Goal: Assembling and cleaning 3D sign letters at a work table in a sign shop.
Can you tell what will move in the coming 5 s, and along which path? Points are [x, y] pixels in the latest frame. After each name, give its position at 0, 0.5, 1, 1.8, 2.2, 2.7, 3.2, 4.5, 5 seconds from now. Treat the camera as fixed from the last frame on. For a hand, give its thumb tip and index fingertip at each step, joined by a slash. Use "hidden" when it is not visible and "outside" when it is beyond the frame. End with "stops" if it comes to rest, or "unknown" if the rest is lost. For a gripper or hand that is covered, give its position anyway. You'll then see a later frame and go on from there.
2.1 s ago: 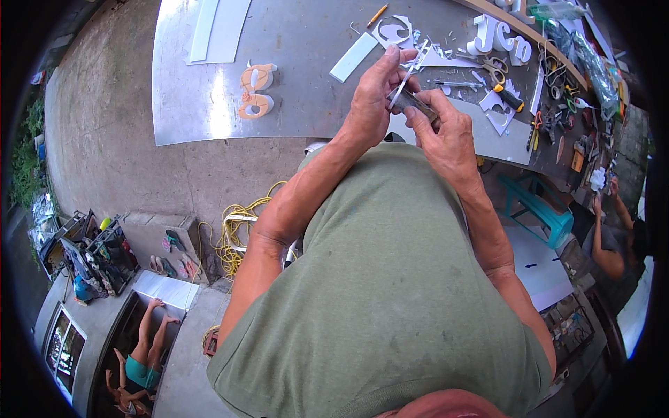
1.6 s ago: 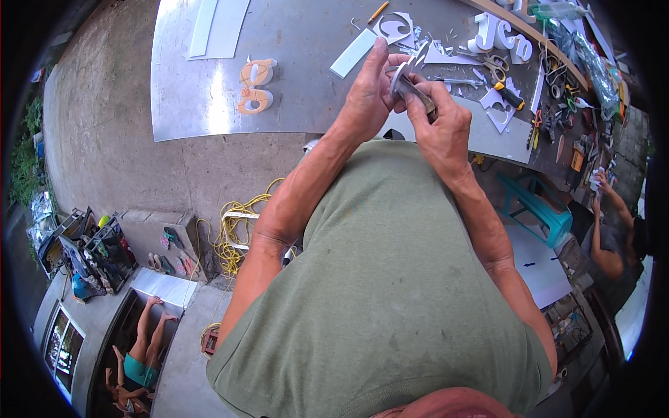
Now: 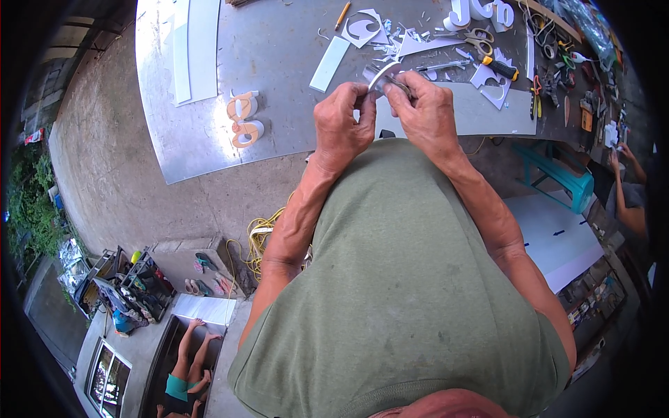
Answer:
folded gray sandpaper: [389, 84] [387, 83] [387, 85] [384, 82] [394, 89] [392, 86] [385, 81] [376, 74] [376, 75]
right hand: [388, 87]/[390, 88] [388, 89]/[391, 98] [390, 95]/[389, 102] [388, 94]/[384, 99] [388, 93]/[393, 95] [388, 90]/[390, 91] [383, 89]/[386, 96] [377, 79]/[381, 95] [379, 83]/[385, 99]

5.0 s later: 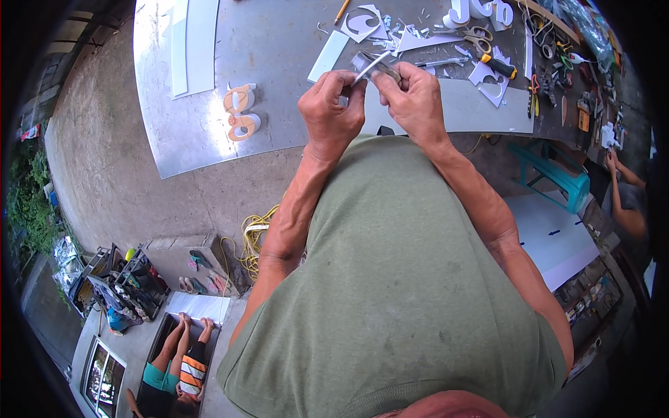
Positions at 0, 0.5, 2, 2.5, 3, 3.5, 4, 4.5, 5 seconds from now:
flat white letter g cutout: [367, 71] [368, 73] [366, 87] [365, 92] [362, 98] [374, 110] [375, 121] [376, 133] [374, 140]
folded gray sandpaper: [376, 69] [385, 73] [386, 86] [382, 87] [397, 83] [394, 93] [393, 101] [399, 106] [397, 108]
left hand: [362, 86]/[357, 84] [362, 83]/[355, 80] [365, 88]/[353, 78] [364, 94]/[352, 82] [364, 92]/[355, 78] [380, 99]/[374, 86] [386, 106]/[384, 98] [391, 106]/[391, 110] [390, 108]/[391, 117]
right hand: [380, 78]/[385, 94] [383, 81]/[383, 93] [394, 97]/[391, 83] [396, 96]/[391, 84] [403, 86]/[394, 77] [403, 97]/[393, 88] [409, 101]/[394, 92] [412, 107]/[396, 101] [418, 121]/[392, 102]

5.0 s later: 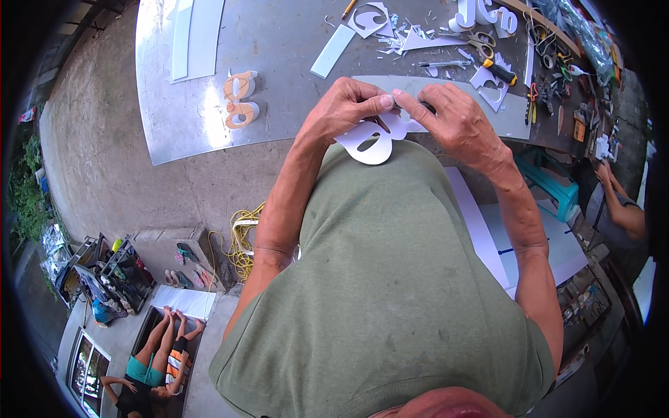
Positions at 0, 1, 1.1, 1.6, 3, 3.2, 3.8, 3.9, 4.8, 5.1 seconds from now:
flat white letter g cutout: [376, 132] [391, 89] [390, 88] [386, 86] [356, 56] [351, 56] [352, 58] [355, 52] [372, 46] [372, 45]
folded gray sandpaper: [401, 101] [427, 102] [417, 93] [407, 88] [395, 55] [390, 57] [393, 65] [396, 67] [391, 64] [390, 64]
left hand: [395, 100]/[394, 110] [397, 100]/[389, 92] [395, 99]/[385, 93] [394, 91]/[384, 89] [374, 72]/[370, 67] [373, 73]/[367, 65] [371, 73]/[365, 66] [372, 72]/[366, 65] [380, 66]/[374, 54] [380, 65]/[376, 54]
right hand: [422, 116]/[398, 93] [431, 117]/[435, 94] [422, 107]/[425, 87] [417, 102]/[418, 87] [403, 66]/[400, 54] [398, 68]/[396, 56] [394, 82]/[403, 66] [393, 80]/[401, 70] [397, 65]/[394, 75] [396, 62]/[393, 78]

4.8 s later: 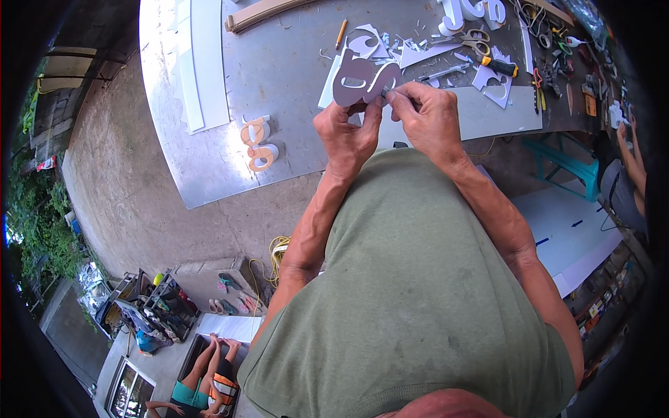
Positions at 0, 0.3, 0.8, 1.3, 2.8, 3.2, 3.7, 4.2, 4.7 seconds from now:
flat white letter g cutout: [366, 80] [366, 80] [369, 82] [370, 81] [364, 72] [356, 69] [375, 61] [363, 50] [359, 49]
folded gray sandpaper: [388, 95] [386, 94] [389, 94] [386, 91] [381, 93] [384, 90] [389, 93] [377, 76] [369, 76]
left hand: [378, 99]/[369, 89] [378, 98]/[371, 88] [379, 99]/[371, 89] [376, 100]/[372, 87] [373, 96]/[367, 83] [370, 92]/[365, 85] [377, 98]/[369, 87] [362, 84]/[356, 75] [360, 83]/[351, 77]
right hand: [393, 95]/[393, 104] [392, 92]/[392, 107] [392, 90]/[391, 108] [394, 93]/[393, 112] [388, 97]/[395, 99] [393, 93]/[402, 100] [392, 92]/[401, 101] [377, 72]/[380, 86] [375, 75]/[380, 90]

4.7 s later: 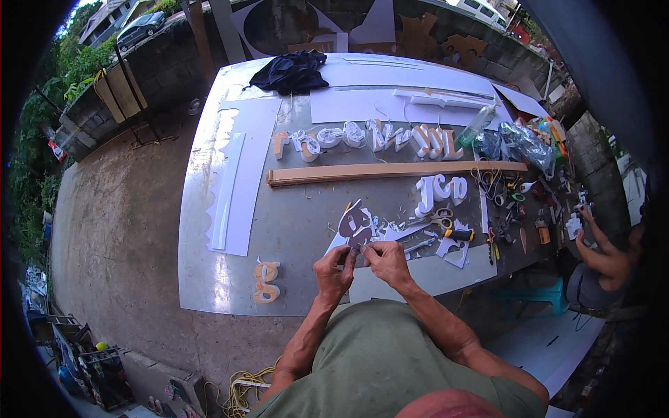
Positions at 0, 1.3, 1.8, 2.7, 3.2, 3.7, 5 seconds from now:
flat white letter g cutout: [358, 229] [353, 229] [362, 228] [357, 229] [364, 230] [393, 230] [392, 244]
folded gray sandpaper: [361, 249] [363, 250] [359, 252] [359, 251] [361, 252] [380, 250] [388, 268]
left hand: [354, 253]/[349, 248] [348, 251]/[344, 248] [354, 255]/[350, 248] [349, 252]/[347, 252] [352, 252]/[350, 252] [375, 250]/[373, 249] [377, 265]/[374, 262]
right hand: [365, 249]/[367, 259] [368, 249]/[373, 254] [362, 258]/[365, 258] [361, 261]/[365, 262] [362, 264]/[367, 265] [381, 254]/[383, 261] [393, 272]/[394, 278]

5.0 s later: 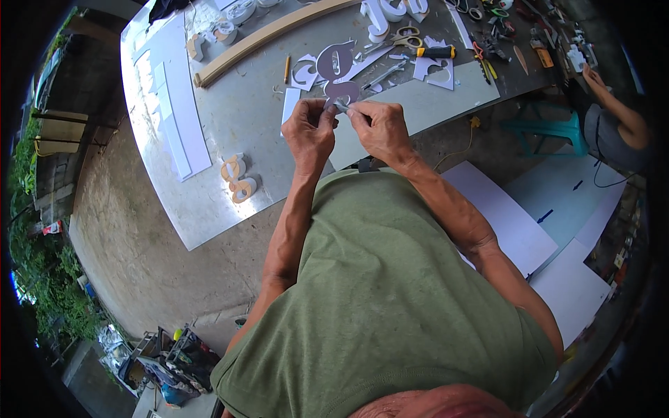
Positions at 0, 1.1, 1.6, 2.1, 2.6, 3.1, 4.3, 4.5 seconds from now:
flat white letter g cutout: [339, 77] [338, 81] [340, 83] [332, 75] [326, 82] [320, 83] [299, 93] [300, 93]
folded gray sandpaper: [343, 107] [330, 106] [330, 107] [326, 99] [330, 103] [328, 108] [333, 98] [329, 99]
left hand: [331, 107]/[326, 106] [319, 108]/[316, 104] [320, 108]/[316, 104] [317, 104]/[312, 102] [321, 108]/[317, 108] [326, 106]/[321, 108] [304, 105]/[307, 104] [306, 105]/[309, 105]
right hand: [351, 109]/[357, 116] [337, 109]/[345, 113] [336, 106]/[343, 111] [333, 95]/[332, 103] [331, 106]/[337, 112] [335, 106]/[340, 111] [345, 103]/[343, 96] [339, 107]/[337, 95]

